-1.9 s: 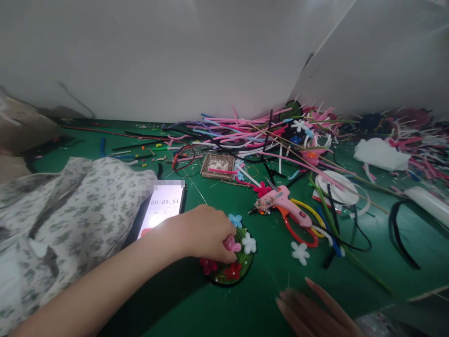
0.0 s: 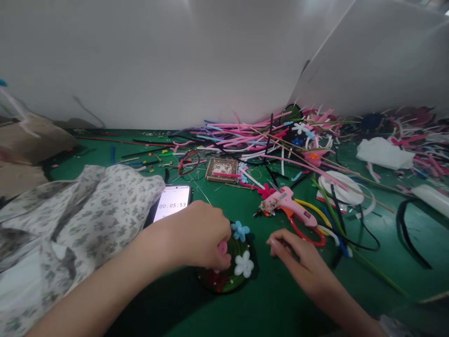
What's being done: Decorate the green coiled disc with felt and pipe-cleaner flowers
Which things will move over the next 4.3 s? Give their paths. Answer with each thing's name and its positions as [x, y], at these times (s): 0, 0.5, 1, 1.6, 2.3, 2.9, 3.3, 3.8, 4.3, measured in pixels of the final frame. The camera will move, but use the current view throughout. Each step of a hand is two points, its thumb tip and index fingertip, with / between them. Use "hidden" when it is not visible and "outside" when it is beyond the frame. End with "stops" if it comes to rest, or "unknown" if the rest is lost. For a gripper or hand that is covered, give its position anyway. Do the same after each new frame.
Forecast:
green coiled disc with flowers: [226, 260] [245, 243] [267, 233] [257, 236] [241, 182] [237, 175] [236, 175] [233, 215] [236, 216]
left hand: [223, 255]/[207, 256] [241, 252]/[220, 238] [269, 208]/[258, 209] [266, 227]/[253, 219] [231, 168]/[233, 168] [224, 166]/[227, 164] [220, 168]/[225, 164] [215, 206]/[222, 197] [218, 210]/[223, 199]
right hand: [272, 238]/[269, 248] [270, 243]/[269, 250] [294, 238]/[290, 246] [355, 217]/[346, 221] [307, 187]/[301, 170] [285, 178]/[281, 189] [339, 175]/[341, 158] [259, 210]/[261, 228] [259, 216]/[261, 232]

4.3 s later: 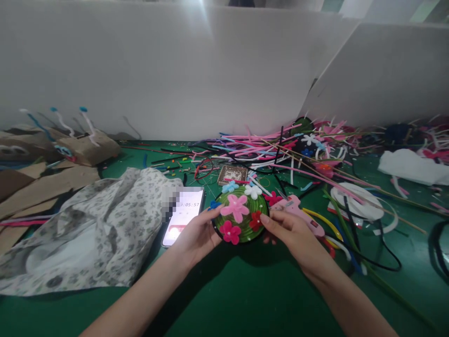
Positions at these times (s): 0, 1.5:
green coiled disc with flowers: [240, 215] [220, 203]
left hand: [225, 209]/[230, 200] [214, 206]/[215, 185]
right hand: [259, 215]/[262, 231] [299, 210]/[309, 204]

